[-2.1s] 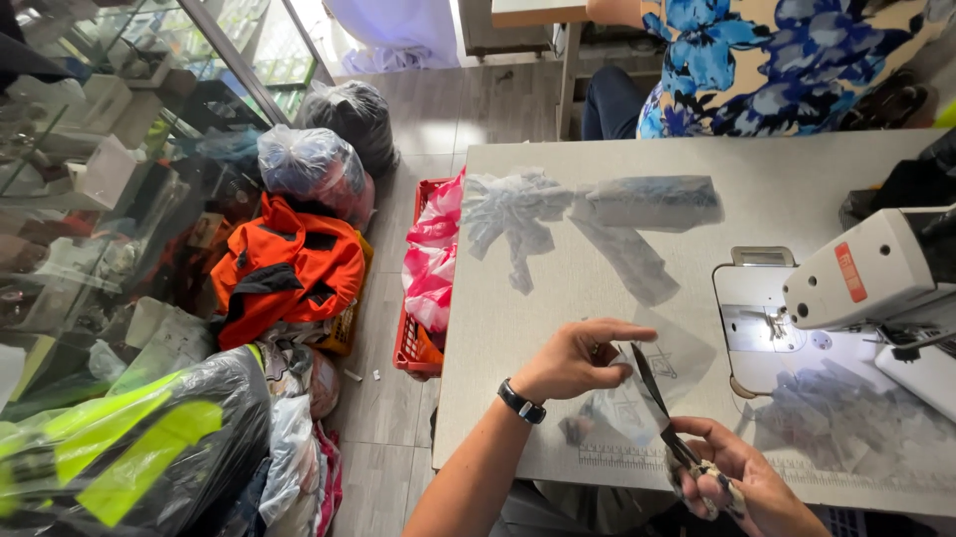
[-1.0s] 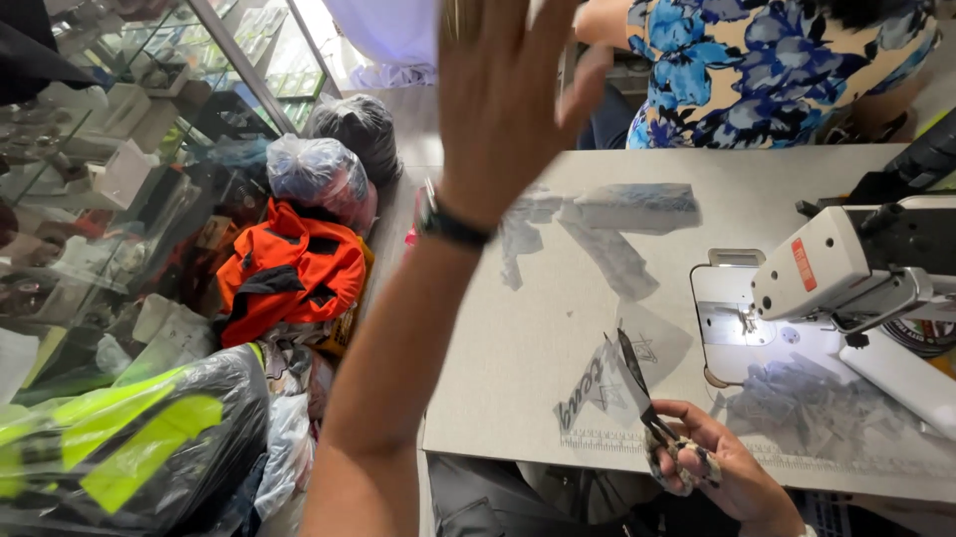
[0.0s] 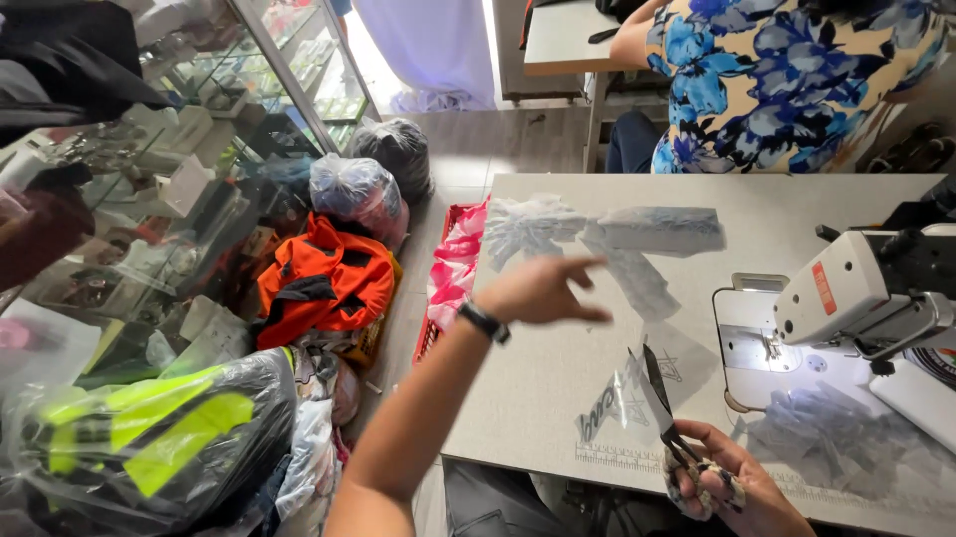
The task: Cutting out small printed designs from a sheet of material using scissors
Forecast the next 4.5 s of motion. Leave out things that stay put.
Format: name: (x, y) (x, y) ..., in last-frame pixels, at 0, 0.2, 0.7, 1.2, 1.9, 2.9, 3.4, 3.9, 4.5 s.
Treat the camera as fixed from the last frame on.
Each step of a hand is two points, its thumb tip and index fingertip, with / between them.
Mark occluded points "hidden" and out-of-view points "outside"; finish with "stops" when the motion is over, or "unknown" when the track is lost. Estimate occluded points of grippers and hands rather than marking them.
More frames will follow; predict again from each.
metal scissors with wrapped handles: (669, 431) (669, 428) (673, 428) (682, 429) (677, 432) (676, 430) (650, 387) stops
translucent printed film sheet: (635, 391) (631, 391) (636, 389) (642, 390) (640, 395) (638, 390) (621, 345) stops
left hand: (606, 313)/(601, 266) (603, 327)/(599, 267) (615, 184)/(582, 97) (592, 98)/(546, 18) (577, 80)/outside (643, 212)/(631, 188) (616, 309)/(626, 276) (598, 327)/(625, 302) (603, 318)/(620, 300)
right hand: (705, 473)/(673, 428) (705, 469)/(673, 426) (709, 467)/(676, 424) (725, 470)/(686, 429) (723, 473)/(682, 431) (721, 471)/(678, 426) (678, 424)/(654, 388) (684, 425)/(657, 394) (683, 418)/(656, 390)

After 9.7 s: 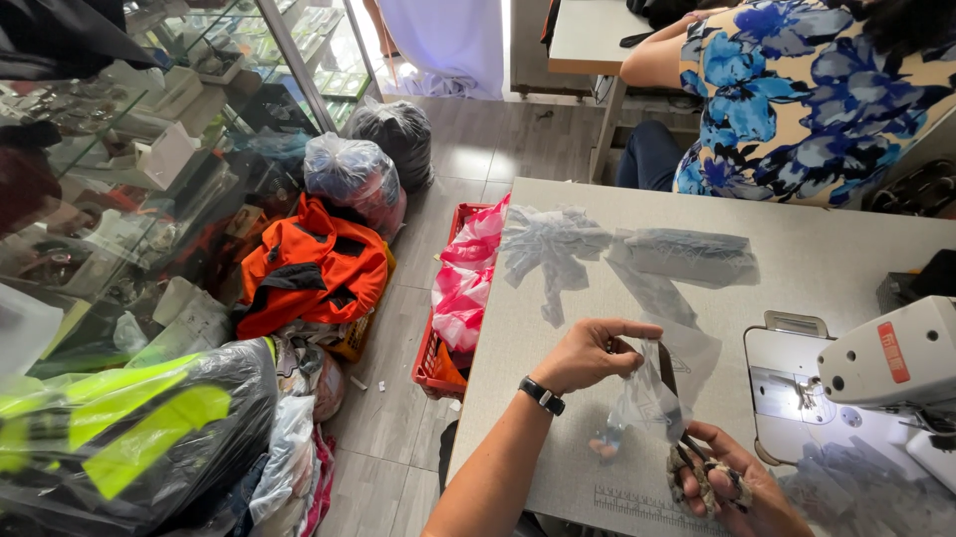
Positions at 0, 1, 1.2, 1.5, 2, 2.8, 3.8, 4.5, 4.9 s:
metal scissors with wrapped handles: (680, 434) (684, 442) (706, 474) (709, 491) (714, 500) (720, 500) (746, 481) (812, 529) (815, 536)
translucent printed film sheet: (651, 388) (658, 400) (677, 428) (689, 436) (718, 457) (738, 446) (772, 478) (775, 479) (788, 470)
left hand: (639, 358)/(658, 335) (649, 376)/(670, 351) (666, 387)/(694, 354) (672, 402)/(705, 367) (696, 427)/(749, 398) (713, 429)/(755, 374) (749, 471)/(768, 423) (777, 464)/(824, 456) (793, 463)/(840, 460)
right hand: (715, 471)/(681, 430) (720, 497)/(687, 447) (745, 536)/(704, 459) outside/(699, 475) outside/(702, 478) outside/(707, 482) outside/(747, 494) outside/(812, 527) outside/(816, 529)

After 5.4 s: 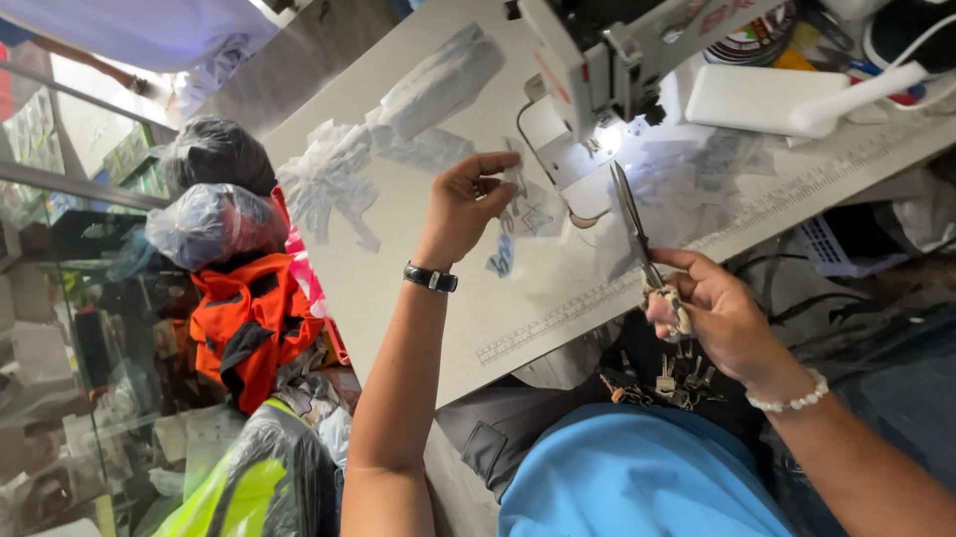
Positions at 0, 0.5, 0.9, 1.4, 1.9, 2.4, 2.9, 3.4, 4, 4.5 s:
metal scissors with wrapped handles: (645, 260) (554, 276) (555, 274) (563, 306) (557, 316) (565, 305) (561, 303) (566, 298) (618, 289) (573, 293)
translucent printed film sheet: (517, 216) (493, 235) (490, 242) (477, 268) (473, 288) (446, 266) (335, 197) hidden hidden hidden
translucent film sheet with three emblems: (427, 149) (427, 149) (427, 149) (427, 149) (427, 149) (427, 149) (427, 149) (456, 160) (418, 240) (407, 271)
small gray film scrap: hidden hidden hidden hidden (549, 255) (549, 255) (549, 255) (549, 255) (549, 255) (524, 337)
left hand: (511, 187)/(512, 157) (485, 222)/(448, 178) (482, 227)/(445, 183) (476, 256)/(447, 205) (475, 279)/(460, 224) (445, 255)/(427, 224) (321, 184)/(292, 166) (488, 204)/(451, 170) (409, 286)/(395, 254) (400, 301)/(387, 260)
right hand: (650, 304)/(650, 255) (567, 336)/(561, 276) (566, 338)/(564, 274) (576, 364)/(567, 295) (576, 379)/(561, 309) (576, 355)/(570, 299) (572, 350)/(569, 295) (575, 341)/(572, 290) (633, 342)/(619, 281) (602, 344)/(573, 302)

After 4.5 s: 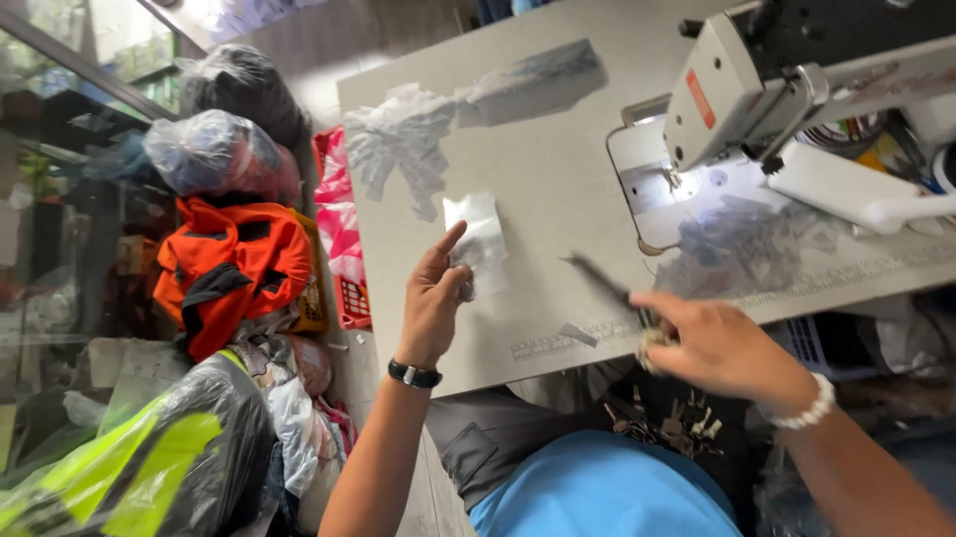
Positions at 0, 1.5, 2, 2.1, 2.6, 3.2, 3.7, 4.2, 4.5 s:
metal scissors with wrapped handles: (633, 306) (575, 310) (588, 317) (591, 316) (591, 315) (596, 288) (664, 290) (629, 323) (608, 327)
translucent film sheet with three emblems: (475, 242) (494, 191) (519, 237) (524, 229) (533, 220) (560, 219) (611, 241) (545, 257) (524, 284)
left hand: (463, 268)/(460, 225) (530, 269)/(514, 205) (519, 246)/(517, 204) (528, 250)/(527, 208) (543, 246)/(533, 195) (575, 245)/(540, 203) (623, 260)/(605, 228) (543, 268)/(553, 223) (527, 292)/(541, 211)
right hand: (654, 360)/(628, 316) (602, 380)/(582, 304) (622, 376)/(596, 304) (622, 374)/(593, 299) (615, 373)/(587, 291) (592, 344)/(600, 278) (646, 315)/(655, 288) (649, 379)/(633, 310) (639, 387)/(605, 312)

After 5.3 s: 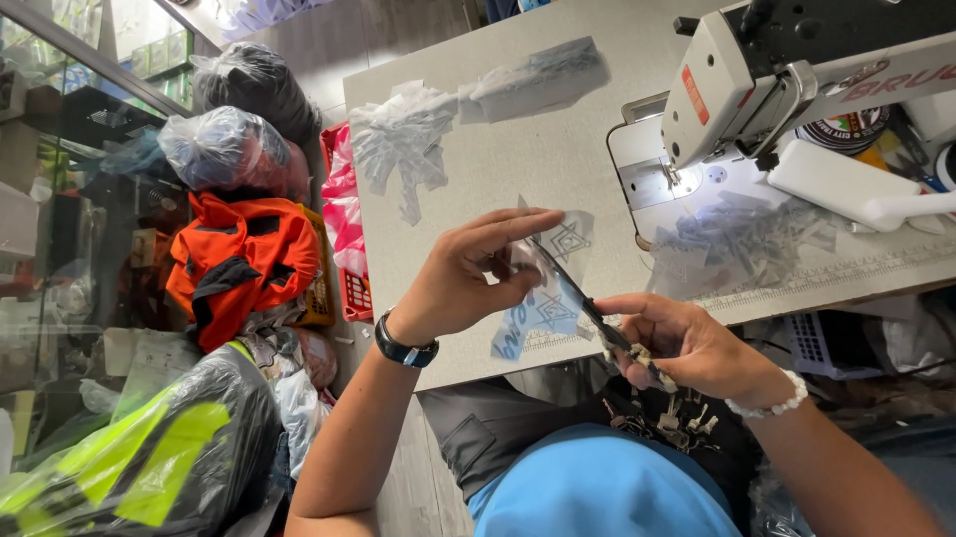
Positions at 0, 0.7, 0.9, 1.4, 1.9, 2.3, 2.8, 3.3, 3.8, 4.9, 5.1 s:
metal scissors with wrapped handles: (595, 313) (590, 318) (592, 320) (577, 303) (625, 295) (688, 299) (644, 302) (637, 326) (625, 324) (630, 340) (630, 335)
translucent film sheet with three emblems: (542, 283) (544, 289) (547, 282) (571, 278) (628, 277) (648, 282) (564, 299) (526, 305) (398, 129) hidden hidden
left hand: (536, 277)/(555, 212) (537, 280)/(565, 212) (539, 278)/(563, 205) (556, 268)/(551, 196) (615, 258)/(614, 206) (662, 253)/(679, 212) (572, 284)/(612, 259) (544, 283)/(562, 269) (388, 107)/(366, 81) (536, 98)/(525, 77) (541, 98)/(523, 72)
right hand: (627, 381)/(597, 305) (619, 384)/(588, 305) (616, 383)/(588, 304) (588, 370)/(581, 314) (623, 347)/(633, 290) (678, 335)/(694, 286) (651, 365)/(650, 291) (651, 381)/(638, 310) (636, 376)/(631, 315) (636, 377)/(632, 326) (639, 376)/(635, 324)

